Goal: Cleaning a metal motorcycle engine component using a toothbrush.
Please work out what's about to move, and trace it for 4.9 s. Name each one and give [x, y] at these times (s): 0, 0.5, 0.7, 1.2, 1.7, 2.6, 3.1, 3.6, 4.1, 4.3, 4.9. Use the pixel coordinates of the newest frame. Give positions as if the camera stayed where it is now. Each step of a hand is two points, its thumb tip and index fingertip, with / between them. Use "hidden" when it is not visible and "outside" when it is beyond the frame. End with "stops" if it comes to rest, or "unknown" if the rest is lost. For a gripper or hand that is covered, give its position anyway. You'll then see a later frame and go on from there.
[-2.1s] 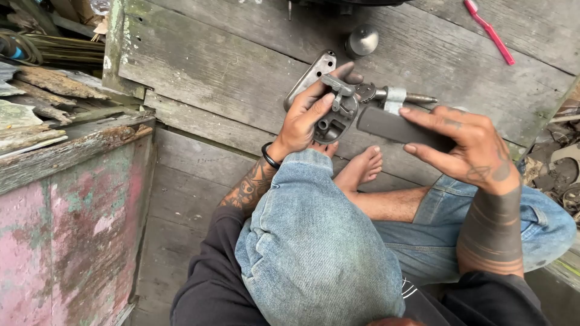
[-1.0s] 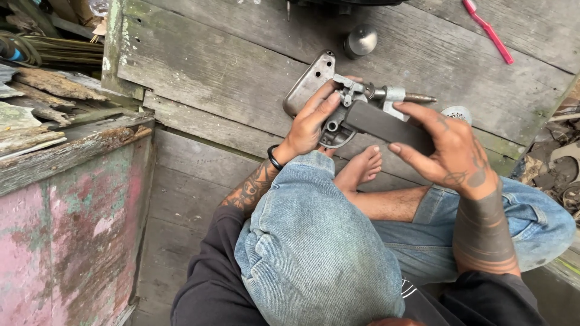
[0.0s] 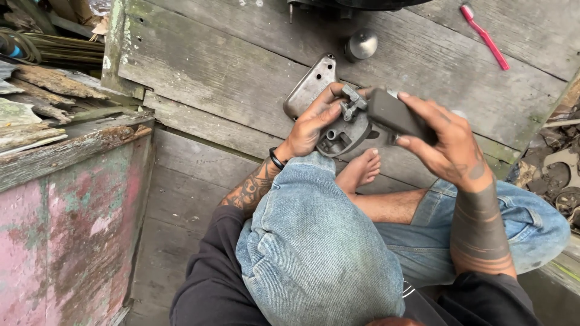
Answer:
gray curved metal engine component: [345, 127] [351, 126] [351, 132] [352, 136] [348, 145] stops
large black scrub brush: [404, 119] [435, 90] [410, 114] [426, 96] [407, 114] [401, 126] [405, 117] [412, 108] [402, 129] [404, 118] [405, 113]
left hand: [340, 107]/[353, 100] [342, 105]/[352, 93] [346, 106]/[362, 98] [346, 113]/[363, 105] [348, 118]/[370, 114] [353, 117]/[366, 124] [353, 118]/[366, 126] [352, 117]/[362, 122] stops
right hand: [400, 139]/[403, 97] [420, 105]/[432, 68] [399, 131]/[403, 94] [413, 106]/[423, 75] [400, 122]/[406, 97] [406, 142]/[397, 104] [410, 136]/[404, 95] [411, 124]/[408, 87] [407, 144]/[399, 105] [410, 139]/[404, 97] [409, 134]/[404, 93]

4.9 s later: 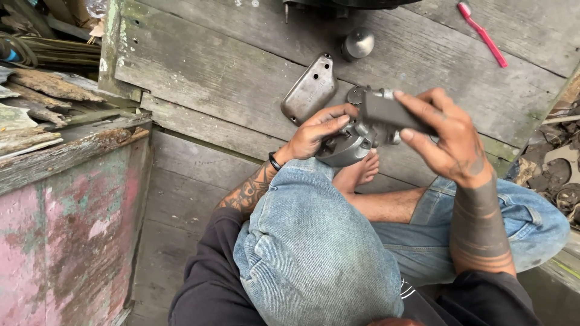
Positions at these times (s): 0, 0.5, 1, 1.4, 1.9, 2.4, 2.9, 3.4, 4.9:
gray curved metal engine component: [346, 146] [347, 145] [345, 146] [347, 145] [345, 148] [349, 145] [348, 144] [343, 146] [332, 111]
large black scrub brush: [401, 113] [402, 113] [399, 126] [399, 117] [399, 131] [406, 112] [405, 113] [401, 133] [438, 64]
left hand: [347, 117]/[361, 121] [348, 117]/[362, 120] [349, 117]/[363, 125] [349, 118]/[367, 121] [350, 119]/[366, 125] [349, 118]/[359, 124] [349, 117]/[361, 123] [348, 116]/[361, 123] [325, 91]/[334, 73]
right hand: [406, 135]/[401, 93] [406, 133]/[398, 93] [401, 144]/[393, 104] [402, 137]/[397, 96] [402, 147]/[391, 109] [409, 134]/[403, 93] [408, 134]/[404, 94] [402, 150]/[393, 111] [433, 79]/[449, 54]

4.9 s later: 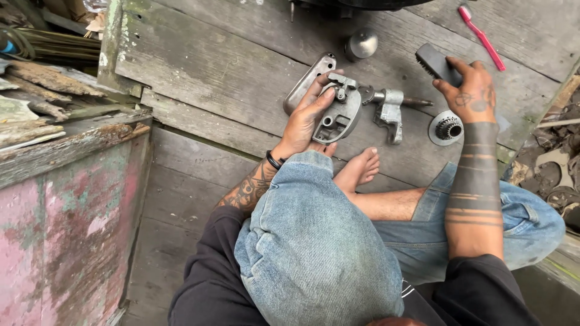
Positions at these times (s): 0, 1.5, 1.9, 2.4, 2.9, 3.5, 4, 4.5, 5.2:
gray curved metal engine component: [339, 110] [283, 105] [329, 138] [375, 134] [427, 139] [422, 130] [420, 147] stops
large black scrub brush: [440, 66] [446, 80] stops
pink toothbrush: [483, 38] [517, 23] outside outside outside outside outside outside outside
left hand: [332, 90]/[341, 73] [267, 86]/[265, 64] [312, 117]/[300, 68] [382, 96]/[384, 76] [467, 106]/[460, 93] [452, 89]/[435, 97] [462, 108]/[442, 114] stops
right hand: [434, 81]/[450, 56] [498, 50]/[501, 47] outside/[570, 43] [542, 142]/[519, 139] outside [538, 110]/[534, 103] [537, 119]/[531, 113] [539, 121]/[532, 117] [533, 128]/[521, 129]

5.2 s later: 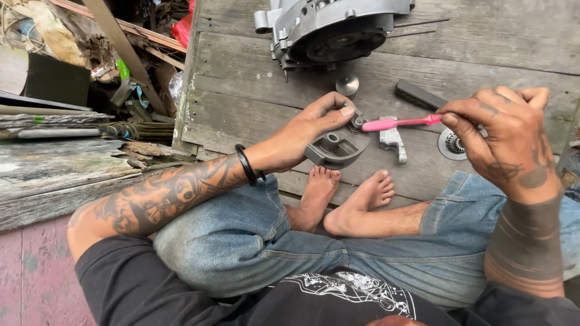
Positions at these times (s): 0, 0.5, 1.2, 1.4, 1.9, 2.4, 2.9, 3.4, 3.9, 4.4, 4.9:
right hand: [442, 113]/[440, 117] [441, 114]/[439, 115] [446, 112]/[445, 112] [444, 112]/[444, 109] [451, 109]/[451, 112] [446, 114]/[447, 114] [441, 116]/[441, 112] [445, 111]/[447, 110] [443, 113]/[446, 111] [442, 116]/[441, 113] [442, 118]/[439, 118]

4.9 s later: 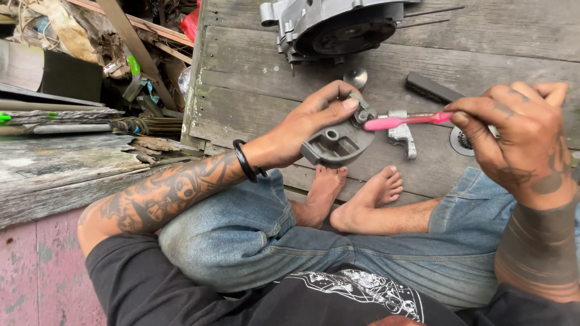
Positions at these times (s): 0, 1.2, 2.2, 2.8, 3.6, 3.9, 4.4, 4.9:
pink toothbrush: [412, 120] [419, 107] [417, 108] [411, 115] [412, 115] [413, 109] [412, 111] [417, 113]
left hand: [355, 103]/[360, 107] [348, 95]/[353, 103] [345, 94]/[353, 96] [349, 96]/[352, 104] [350, 105]/[350, 113] [347, 98]/[350, 101] [349, 103]/[347, 100] [353, 103]/[360, 112]
right hand: [451, 111]/[448, 112] [455, 98]/[459, 94] [453, 101]/[457, 93] [447, 104]/[451, 97] [447, 102]/[448, 97] [452, 102]/[455, 102] [451, 110]/[452, 111] [456, 101]/[457, 89]

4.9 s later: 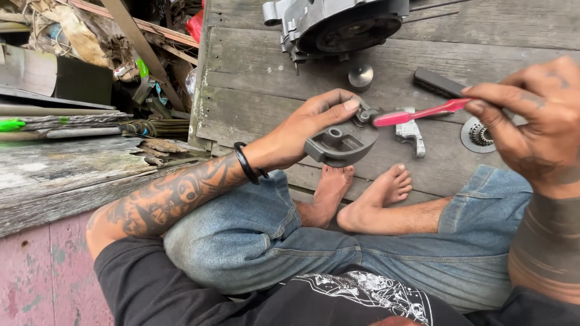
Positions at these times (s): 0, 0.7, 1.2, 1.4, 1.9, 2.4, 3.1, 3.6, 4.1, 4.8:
gray curved metal engine component: [344, 136] [343, 145] [341, 135] [344, 138] [349, 128] [352, 131] [349, 130] [347, 133] [353, 132] [358, 131]
pink toothbrush: [424, 112] [419, 131] [413, 116] [416, 122] [419, 105] [419, 108] [416, 110] [416, 115] [419, 113] [421, 101]
left hand: [356, 104]/[364, 112] [359, 116]/[366, 125] [354, 101]/[362, 111] [354, 104]/[360, 111] [347, 98]/[355, 92] [348, 101]/[353, 94] [347, 97]/[354, 99] [349, 100]/[357, 102] [355, 99]/[360, 102] [353, 102]/[352, 98]
right hand: [465, 99]/[466, 86] [461, 111]/[459, 105] [451, 105]/[451, 100] [457, 114]/[456, 115] [461, 105]/[462, 104] [458, 106]/[461, 98] [453, 105]/[457, 95] [455, 107]/[458, 95] [457, 106]/[459, 95] [463, 99]/[462, 99]

